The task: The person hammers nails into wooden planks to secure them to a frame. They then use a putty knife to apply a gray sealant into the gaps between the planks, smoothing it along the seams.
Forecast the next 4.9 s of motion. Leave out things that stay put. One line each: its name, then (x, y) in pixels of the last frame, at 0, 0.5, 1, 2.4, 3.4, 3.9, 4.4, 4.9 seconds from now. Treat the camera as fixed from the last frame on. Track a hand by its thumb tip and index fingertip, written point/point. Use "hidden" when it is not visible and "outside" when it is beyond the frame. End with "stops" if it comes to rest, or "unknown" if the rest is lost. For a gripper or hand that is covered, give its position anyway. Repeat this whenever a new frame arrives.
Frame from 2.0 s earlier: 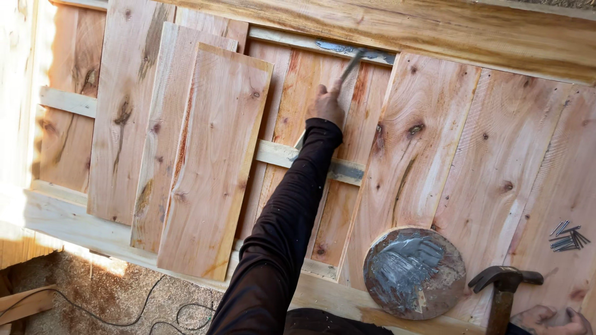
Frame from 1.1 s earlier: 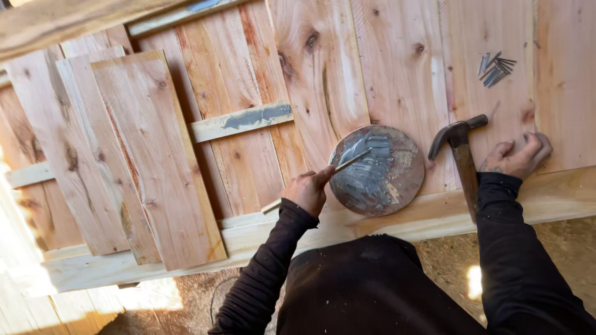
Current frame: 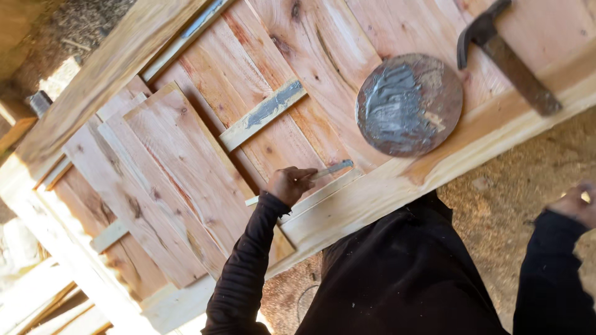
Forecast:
thin wooden spreading stick: (299, 181) (305, 177) (304, 173) (282, 172) (295, 159) (310, 153) (321, 144) (285, 167)
left hand: (313, 180)/(315, 169) (316, 177)/(325, 172) (311, 175)/(326, 173) (287, 179)/(302, 178) (302, 168)/(313, 170) (319, 159)/(331, 159) (325, 154)/(340, 156) (292, 176)/(306, 177)
right hand: (553, 177)/(559, 170) (427, 302)/(428, 303) (415, 328)/(415, 326) (414, 331)/(415, 334) (411, 332)/(412, 334) (414, 333)/(415, 330) (415, 333)/outside (408, 330)/(407, 331)

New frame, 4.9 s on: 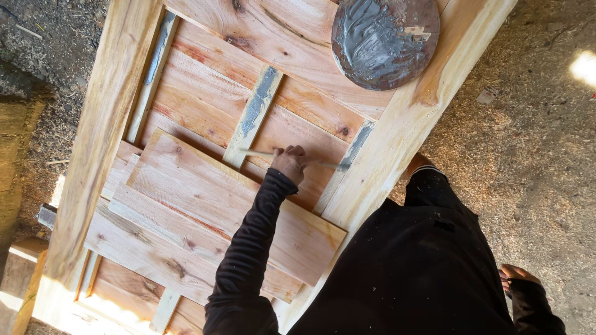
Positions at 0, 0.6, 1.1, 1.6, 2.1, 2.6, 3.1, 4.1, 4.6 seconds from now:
thin wooden spreading stick: (294, 159) (303, 149) (290, 165) (294, 159) (300, 145) (310, 126) (317, 138) (341, 103) (295, 91)
left hand: (305, 164)/(319, 158) (319, 146)/(329, 139) (300, 172)/(311, 170) (305, 162)/(308, 161) (314, 151)/(314, 150) (324, 130)/(328, 128) (330, 132)/(336, 126) (350, 92)/(346, 75) (294, 72)/(288, 67)
right hand: (497, 258)/(495, 261) (500, 264)/(497, 264) (498, 256)/(498, 259) (502, 249)/(502, 251) (499, 247)/(498, 248) (501, 248)/(500, 245) (497, 216)/(494, 215) outside outside

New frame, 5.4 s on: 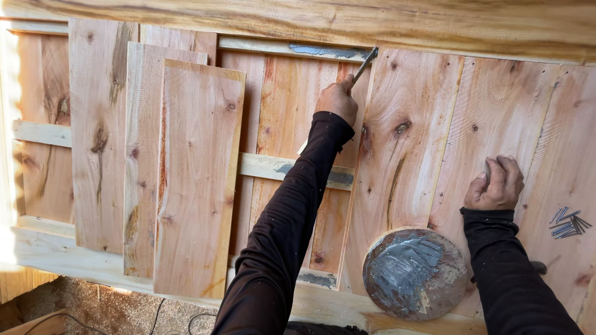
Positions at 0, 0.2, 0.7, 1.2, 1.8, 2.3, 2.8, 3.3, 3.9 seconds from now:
thin wooden spreading stick: (338, 100) (335, 106) (326, 90) (327, 108) (324, 126) (318, 119) (325, 120) (328, 132) (330, 141)
left hand: (347, 90)/(353, 74) (342, 105)/(350, 82) (340, 83)/(346, 73) (344, 100)/(344, 94) (333, 124)/(340, 100) (332, 118)/(339, 99) (343, 108)/(340, 101) (343, 122)/(345, 108) (346, 134)/(345, 118)

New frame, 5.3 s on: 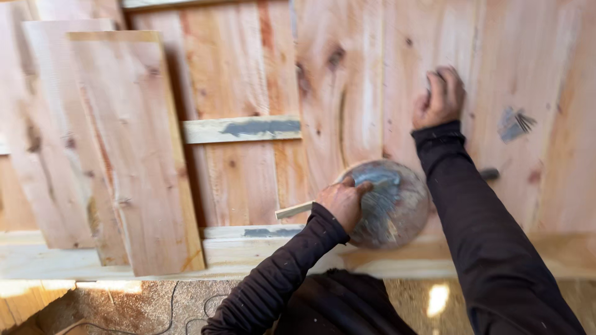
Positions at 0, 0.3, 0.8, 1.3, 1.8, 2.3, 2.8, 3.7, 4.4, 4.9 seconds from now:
thin wooden spreading stick: (331, 198) (273, 127) (273, 99) (262, 86) (270, 118) (281, 126) (276, 139) (298, 154) (290, 149) (293, 151)
left hand: (346, 189)/(359, 177) (288, 112)/(288, 104) (281, 84)/(286, 74) (282, 74)/(281, 69) (288, 106)/(284, 102) (286, 119)/(286, 96) (292, 134)/(286, 110) (305, 156)/(301, 127) (297, 146)/(295, 121) (302, 155)/(298, 125)
right hand: (427, 92)/(429, 70) (431, 87)/(433, 66) (436, 90)/(437, 71) (437, 91)/(436, 71) (438, 94)/(435, 72) (440, 94)/(436, 72) stops

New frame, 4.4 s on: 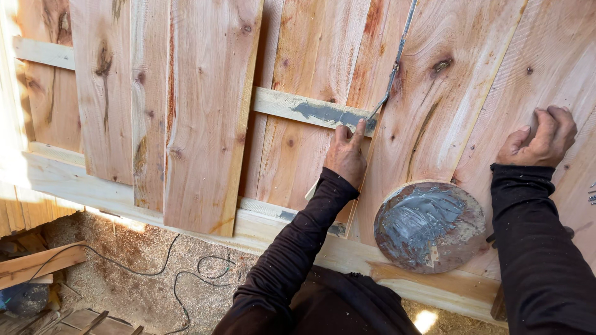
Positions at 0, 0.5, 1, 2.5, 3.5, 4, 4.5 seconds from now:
thin wooden spreading stick: (347, 147) (349, 150) (355, 155) (335, 151) (321, 112) (312, 119) (355, 210)
left hand: (356, 146)/(363, 121) (356, 156)/(364, 126) (360, 163)/(367, 132) (349, 153)/(357, 130) (342, 114)/(349, 98) (340, 116)/(348, 106) (378, 218)/(393, 197)

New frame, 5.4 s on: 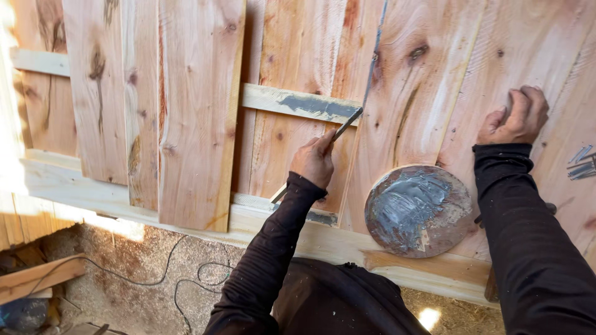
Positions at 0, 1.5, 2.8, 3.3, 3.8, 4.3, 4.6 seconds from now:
thin wooden spreading stick: (317, 155) (316, 183) (300, 154) (313, 94) (318, 196) (337, 208) (360, 185)
left hand: (332, 147)/(336, 134) (332, 182)/(337, 159) (317, 153)/(331, 151) (336, 114)/(339, 106) (328, 191)/(328, 181) (349, 207)/(361, 197) (380, 188)/(392, 181)
right hand: (506, 115)/(512, 93) (513, 115)/(515, 91) (556, 248)/(565, 239) (502, 251)/(535, 251) (494, 254)/(518, 252) (491, 247)/(517, 249) (484, 245)/(510, 250)

